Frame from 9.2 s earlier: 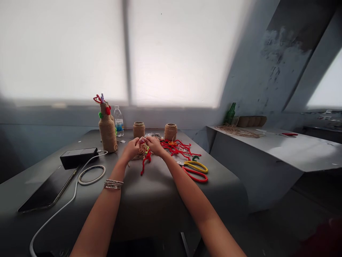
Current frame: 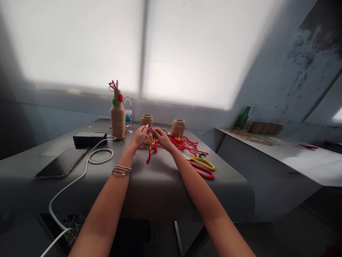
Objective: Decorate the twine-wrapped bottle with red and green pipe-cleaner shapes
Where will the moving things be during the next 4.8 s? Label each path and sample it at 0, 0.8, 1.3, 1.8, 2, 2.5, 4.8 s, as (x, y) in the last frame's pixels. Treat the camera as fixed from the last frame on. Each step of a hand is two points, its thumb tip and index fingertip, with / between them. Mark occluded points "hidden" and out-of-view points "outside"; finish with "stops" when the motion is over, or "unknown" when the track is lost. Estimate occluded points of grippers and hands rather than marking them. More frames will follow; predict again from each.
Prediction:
left hand: (148, 126)/(149, 132) (149, 128)/(151, 131) (151, 128)/(151, 129) (151, 130)/(152, 129) (149, 126)/(152, 129) (150, 127)/(151, 131) (150, 134)/(152, 131)

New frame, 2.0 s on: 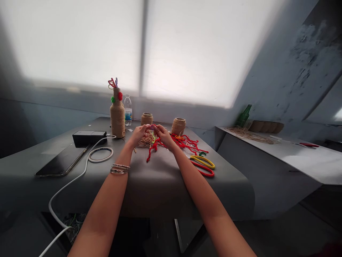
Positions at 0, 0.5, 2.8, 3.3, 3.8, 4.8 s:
left hand: (149, 125)/(152, 128) (150, 125)/(151, 130) (150, 132)/(152, 129) (150, 133)/(152, 133) unknown

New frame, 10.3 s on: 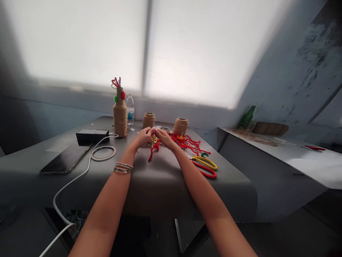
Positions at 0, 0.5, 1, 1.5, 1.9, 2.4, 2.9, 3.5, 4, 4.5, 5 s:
left hand: (153, 129)/(155, 133) (155, 131)/(155, 135) (155, 125)/(157, 131) (153, 122)/(155, 129) (152, 124)/(153, 129) (151, 122)/(151, 128) (149, 123)/(150, 128) (152, 128)/(153, 131) (153, 129)/(152, 133) (153, 126)/(153, 132) (151, 132)/(155, 133)
right hand: (154, 129)/(155, 135) (153, 130)/(153, 135) (156, 125)/(158, 132) (155, 125)/(157, 132) (155, 125)/(156, 132) (154, 127)/(157, 135) (156, 125)/(158, 129) (154, 129)/(155, 132) (155, 127)/(153, 130) (154, 129)/(152, 128) (153, 134)/(154, 138)

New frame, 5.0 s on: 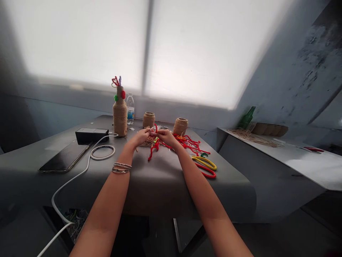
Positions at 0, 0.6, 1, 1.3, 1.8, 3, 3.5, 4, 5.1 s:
left hand: (151, 132)/(154, 133) (153, 125)/(156, 131) (153, 125)/(154, 130) (151, 127)/(152, 132) stops
right hand: (153, 134)/(153, 138) (156, 127)/(156, 132) (153, 127)/(153, 131) (153, 126)/(156, 133) (153, 129)/(154, 133) (154, 127)/(154, 131) (154, 128)/(154, 131) (153, 129)/(153, 132) (151, 130)/(151, 133)

